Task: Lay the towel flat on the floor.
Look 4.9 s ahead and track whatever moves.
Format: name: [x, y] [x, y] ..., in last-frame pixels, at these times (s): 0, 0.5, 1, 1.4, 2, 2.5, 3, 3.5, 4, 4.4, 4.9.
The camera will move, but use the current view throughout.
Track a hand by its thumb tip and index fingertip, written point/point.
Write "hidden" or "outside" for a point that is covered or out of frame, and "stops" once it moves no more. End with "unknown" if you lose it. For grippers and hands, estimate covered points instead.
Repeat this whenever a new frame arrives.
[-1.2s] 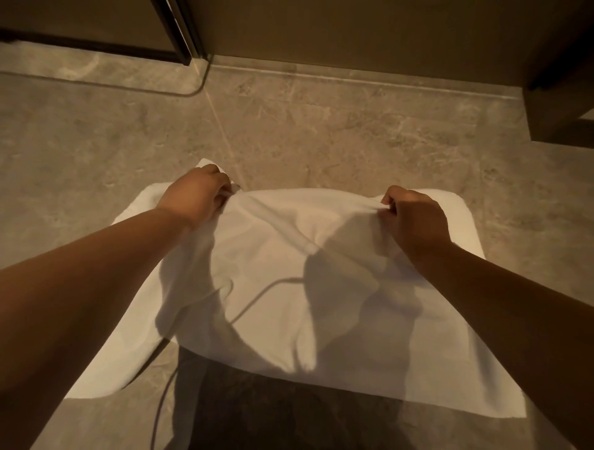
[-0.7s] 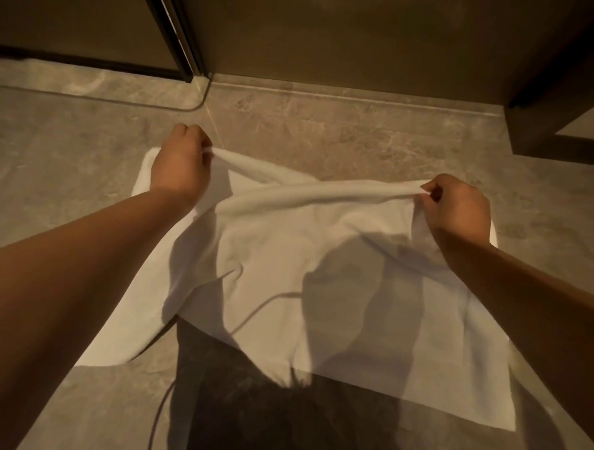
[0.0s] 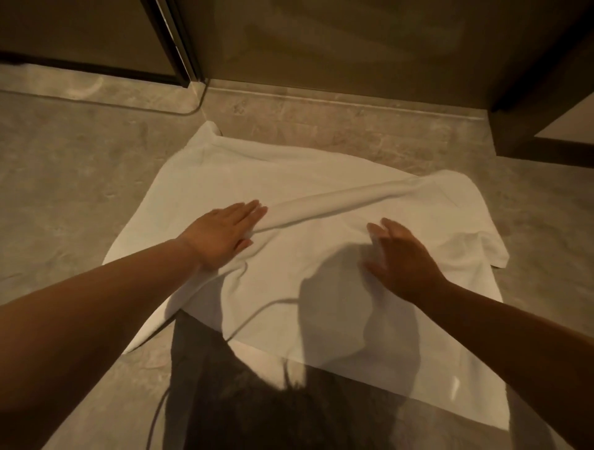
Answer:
left hand: [253, 238]/[262, 204] [234, 282]/[245, 223] [242, 303]/[269, 239] [256, 303]/[274, 235] [304, 294]/[307, 237] [365, 302]/[365, 243] [363, 301]/[365, 242] [364, 301]/[365, 242] [363, 301]/[365, 243] [361, 301]/[364, 242] [266, 220]/[253, 179]
right hand: [364, 261]/[373, 224] [373, 301]/[371, 249] [396, 321]/[388, 247] [404, 327]/[391, 249] [423, 238]/[428, 211] [488, 217]/[509, 212] [496, 214]/[497, 212] [487, 232]/[484, 214] [445, 226]/[461, 204] [446, 230]/[472, 206] [335, 226]/[344, 189]

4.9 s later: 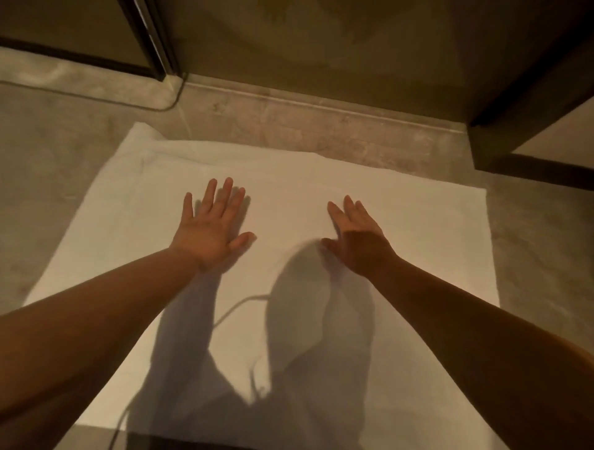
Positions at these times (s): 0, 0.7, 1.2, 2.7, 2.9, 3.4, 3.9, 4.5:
white towel: [278, 274] [300, 273] [296, 272] [303, 272] [305, 266] [315, 259] stops
left hand: [251, 230]/[238, 186] [196, 213]/[167, 146] [198, 219]/[170, 159] [277, 303]/[264, 240] [281, 297]/[267, 235] [285, 289]/[272, 228] [284, 289]/[273, 227] [278, 252]/[272, 208]
right hand: [323, 238]/[333, 200] [270, 254]/[281, 213] [271, 257]/[281, 213] [354, 326]/[382, 257] [357, 319]/[384, 251] [359, 312]/[387, 244] [358, 314]/[386, 246] [319, 272]/[336, 227]

